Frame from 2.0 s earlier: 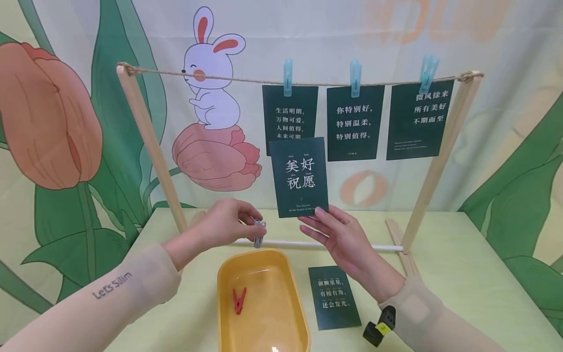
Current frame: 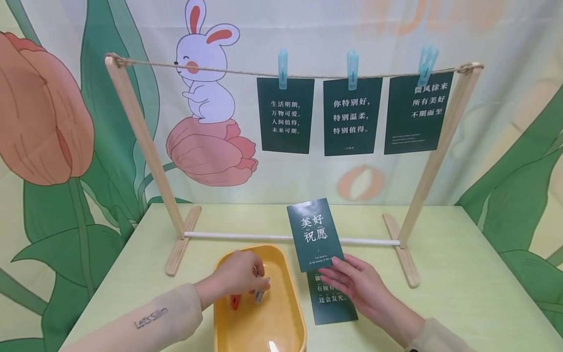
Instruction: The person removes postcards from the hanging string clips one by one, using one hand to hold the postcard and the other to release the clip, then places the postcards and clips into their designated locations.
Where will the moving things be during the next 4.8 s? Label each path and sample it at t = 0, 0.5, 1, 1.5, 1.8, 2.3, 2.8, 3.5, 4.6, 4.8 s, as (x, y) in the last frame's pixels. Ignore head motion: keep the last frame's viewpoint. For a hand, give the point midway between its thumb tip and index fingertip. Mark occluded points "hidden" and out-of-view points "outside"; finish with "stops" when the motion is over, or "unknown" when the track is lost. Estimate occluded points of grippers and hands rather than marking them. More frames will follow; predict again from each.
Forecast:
green postcard with four large characters: (316, 235) (325, 259) (327, 274) (332, 287) (332, 288) (330, 291) stops
left hand: (261, 270) (255, 270) (253, 269) (250, 268) (250, 268) (249, 266) (252, 255) (257, 234) (267, 170) (269, 161)
right hand: (319, 249) (329, 267) (331, 279) (334, 287) (335, 291) (335, 300) (339, 306) (332, 286) (317, 247) unknown

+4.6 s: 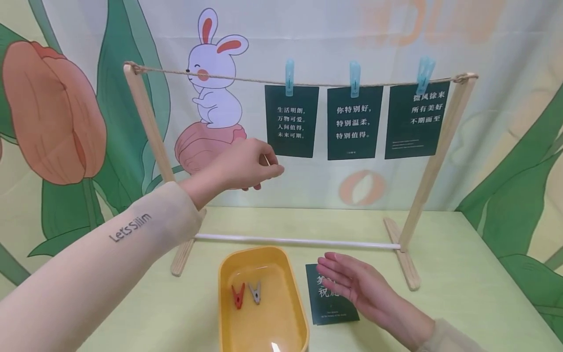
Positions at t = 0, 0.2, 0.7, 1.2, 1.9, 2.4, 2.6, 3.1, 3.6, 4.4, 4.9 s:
left hand: (273, 173) (275, 163) (280, 139) (282, 117) (283, 89) (282, 77) (282, 75) (287, 77) (287, 81) stops

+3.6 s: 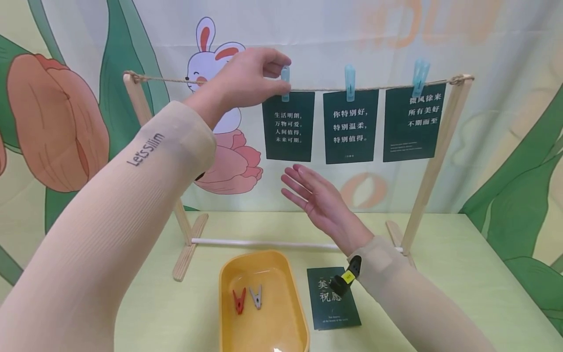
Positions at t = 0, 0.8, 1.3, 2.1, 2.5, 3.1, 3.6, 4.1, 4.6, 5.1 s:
green postcard with four text lines: (289, 126) (289, 126) (286, 125) (285, 129) (286, 127) (286, 130) (288, 138) (293, 145) (300, 158) (304, 170)
light blue clothespin: (286, 83) (285, 83) (285, 85) (280, 84) (281, 82) (281, 76) (278, 78) (274, 97) (269, 114) (268, 137)
left hand: (283, 86) (281, 85) (281, 87) (275, 85) (275, 83) (274, 75) (273, 78) (270, 97) (266, 114) (265, 136)
right hand: (289, 169) (289, 160) (289, 157) (288, 162) (288, 163) (289, 166) (292, 172) (296, 180) (302, 192) (307, 204)

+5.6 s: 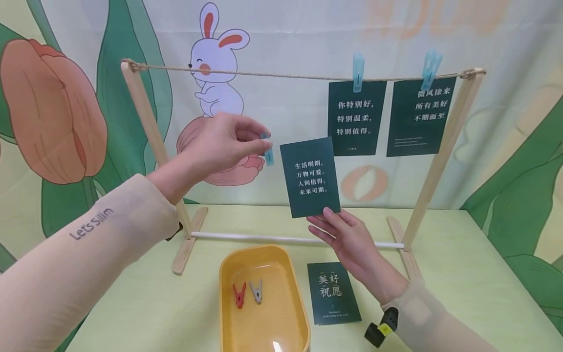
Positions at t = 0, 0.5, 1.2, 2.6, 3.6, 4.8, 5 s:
green postcard with four text lines: (311, 177) (317, 189) (322, 207) (329, 238) (334, 256) (337, 283) (336, 285)
light blue clothespin: (267, 150) (267, 168) (264, 197) (262, 243) (265, 264) (277, 275) (278, 275)
left hand: (266, 147) (265, 164) (263, 189) (264, 230) (267, 246) (271, 256) (271, 255)
right hand: (311, 208) (318, 219) (323, 231) (329, 254) (333, 266) (337, 285) (337, 286)

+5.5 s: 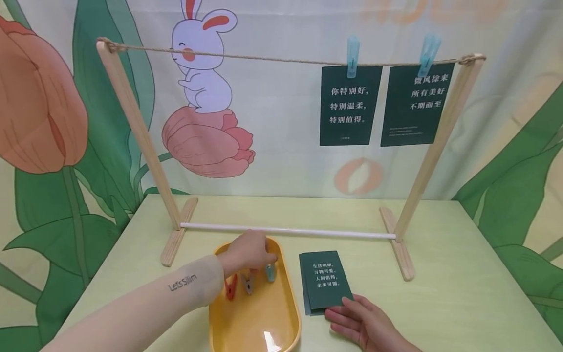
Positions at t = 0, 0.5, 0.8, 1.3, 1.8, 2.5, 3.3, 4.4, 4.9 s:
left hand: (264, 251) (262, 252) (262, 253) (259, 250) (263, 243) (276, 214) (288, 175) (323, 106) (334, 76)
right hand: (330, 284) (331, 291) (332, 293) (337, 292) (336, 276) (326, 249) (323, 217) (330, 172) (334, 161)

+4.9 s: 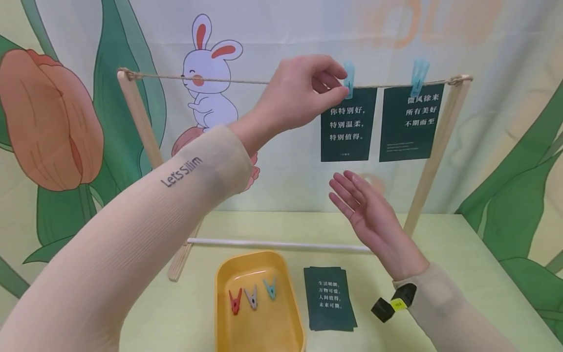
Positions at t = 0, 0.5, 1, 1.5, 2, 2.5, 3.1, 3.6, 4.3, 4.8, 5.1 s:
green postcard with three text lines: (347, 124) (347, 124) (347, 124) (347, 124) (348, 126) (349, 126) (350, 127) (348, 128) (343, 136) (342, 143) hidden
light blue clothespin: (349, 80) (349, 80) (349, 80) (348, 80) (349, 81) (350, 81) (350, 79) (346, 72) (338, 93) (322, 116) (313, 127)
left hand: (332, 97) (335, 81) (339, 79) (341, 80) (341, 82) (341, 86) (340, 81) (337, 75) (330, 94) (316, 115) (307, 124)
right hand: (335, 174) (337, 168) (334, 161) (334, 156) (337, 154) unknown

